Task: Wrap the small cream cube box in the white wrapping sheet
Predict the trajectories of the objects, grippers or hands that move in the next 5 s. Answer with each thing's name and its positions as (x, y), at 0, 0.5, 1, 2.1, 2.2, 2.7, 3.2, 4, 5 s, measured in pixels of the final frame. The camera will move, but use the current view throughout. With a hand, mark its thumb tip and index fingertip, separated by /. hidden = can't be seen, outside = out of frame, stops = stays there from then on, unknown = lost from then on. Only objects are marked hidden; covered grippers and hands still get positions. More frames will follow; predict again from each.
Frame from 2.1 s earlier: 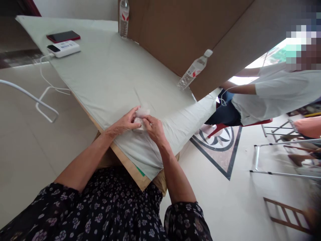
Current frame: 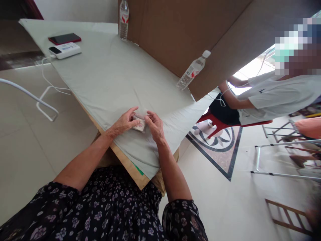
small cream cube box: (140, 125) (140, 123) (137, 119) stops
left hand: (140, 123)/(139, 108) (140, 121)/(139, 105) (137, 114)/(136, 102) (135, 113)/(136, 104) (135, 112)/(136, 104) (135, 121)/(136, 105) (136, 120)/(136, 105) (136, 120)/(136, 107) (138, 124)/(138, 108)
right hand: (144, 116)/(145, 111) (143, 110)/(144, 106) (141, 115)/(138, 116) (172, 136)/(172, 132) (168, 135)/(169, 130) (165, 135)/(165, 131) (135, 125)/(141, 105) (137, 124)/(140, 113) (142, 116)/(140, 119)

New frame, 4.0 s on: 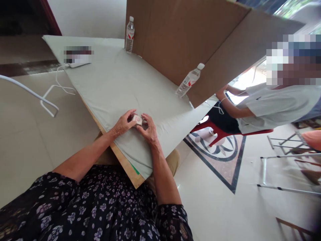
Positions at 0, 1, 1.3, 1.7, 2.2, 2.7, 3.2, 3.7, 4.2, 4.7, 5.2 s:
white wrapping sheet: (138, 120) (137, 120) (139, 121) (139, 118) (142, 114) (143, 112) (141, 111) (143, 111) (140, 112) (143, 117) (142, 114)
left hand: (135, 122)/(136, 110) (136, 126)/(137, 111) (137, 127)/(137, 110) (136, 126)/(137, 109) (135, 126)/(138, 113) (139, 126)/(139, 113) (137, 120)/(136, 115) (126, 110)/(125, 112) (125, 110)/(128, 106) (135, 111)/(137, 110) (136, 125)/(136, 108)
right hand: (136, 125)/(139, 115) (141, 118)/(139, 121) (143, 113)/(141, 115) (142, 108)/(140, 111) (145, 97)/(144, 101) (151, 86)/(152, 90) (145, 113)/(146, 115) (155, 111)/(155, 115) (149, 111)/(149, 110) (136, 135)/(135, 133) (137, 121)/(140, 110)

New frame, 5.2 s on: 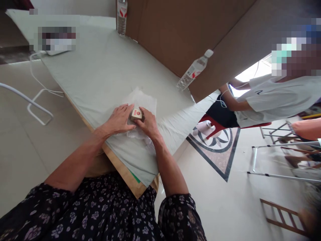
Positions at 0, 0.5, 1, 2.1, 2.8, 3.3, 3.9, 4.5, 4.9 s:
small cream cube box: (137, 114) (172, 116) (172, 115) (172, 115) (138, 115) stops
white wrapping sheet: (140, 112) (139, 115) (139, 114) (136, 114) (136, 114) (136, 114) (136, 114) (138, 106) (138, 105)
left hand: (134, 125)/(134, 106) (134, 128)/(133, 110) (135, 122)/(136, 109) (132, 126)/(132, 109) (132, 128)/(133, 107) (132, 128)/(133, 107) (133, 126)/(133, 108) (135, 114)/(132, 114) (136, 112)/(131, 113)
right hand: (136, 121)/(138, 108) (171, 118)/(180, 111) (137, 122)/(141, 112) (168, 118)/(178, 110) (138, 122)/(138, 109) (137, 121)/(139, 109) (136, 139)/(133, 129) (144, 115)/(144, 118) (142, 113)/(143, 115)

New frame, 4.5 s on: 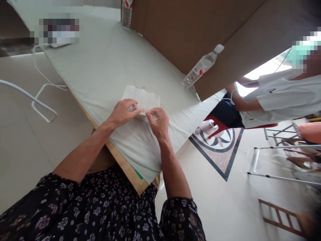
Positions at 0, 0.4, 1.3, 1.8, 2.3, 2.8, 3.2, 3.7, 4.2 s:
white wrapping sheet: (141, 103) (142, 102) (142, 105) (141, 105) (140, 104) (141, 103) (142, 104) (145, 102) (148, 105)
left hand: (139, 111)/(136, 111) (140, 109)/(135, 110) (138, 110)/(136, 107) (123, 108)/(124, 104) (123, 105)/(116, 104) (127, 111)/(118, 113) (127, 110)/(126, 110) (131, 107)/(130, 107) unknown
right hand: (148, 113)/(148, 115) (146, 110)/(147, 112) (141, 119)/(137, 114) (135, 116)/(135, 115) (135, 117)/(135, 115) (135, 116)/(135, 114) (135, 116)/(135, 114) (136, 116)/(136, 111) (141, 122)/(136, 116)

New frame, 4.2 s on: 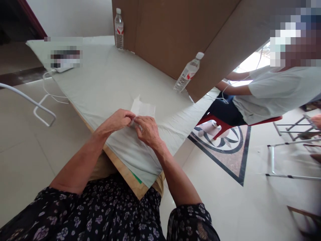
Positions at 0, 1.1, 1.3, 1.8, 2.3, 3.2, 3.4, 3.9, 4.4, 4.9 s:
white wrapping sheet: (142, 110) (143, 114) (142, 112) (139, 112) (139, 113) (141, 114) (140, 114) (139, 124) (136, 121) (137, 119)
right hand: (137, 127)/(132, 122) (145, 119)/(152, 111) (142, 117)/(149, 108) (139, 122)/(138, 111) (144, 119)/(143, 110) (140, 109)/(143, 111) (139, 107)/(141, 110) (137, 122)/(134, 121) (136, 122)/(135, 119) (139, 120)/(139, 116)

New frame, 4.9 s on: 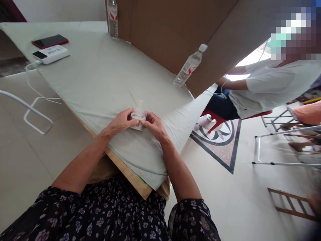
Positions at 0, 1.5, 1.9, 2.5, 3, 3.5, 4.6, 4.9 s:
left hand: (139, 122)/(140, 115) (134, 115)/(133, 106) (132, 114)/(133, 107) (131, 120)/(130, 103) (133, 119)/(129, 103) (132, 119)/(131, 104) stops
right hand: (141, 119)/(140, 114) (136, 112)/(135, 115) (138, 126)/(138, 118) (134, 122)/(140, 106) (136, 123)/(142, 107) (136, 121)/(139, 111) (149, 116)/(150, 110) (146, 118)/(145, 113)

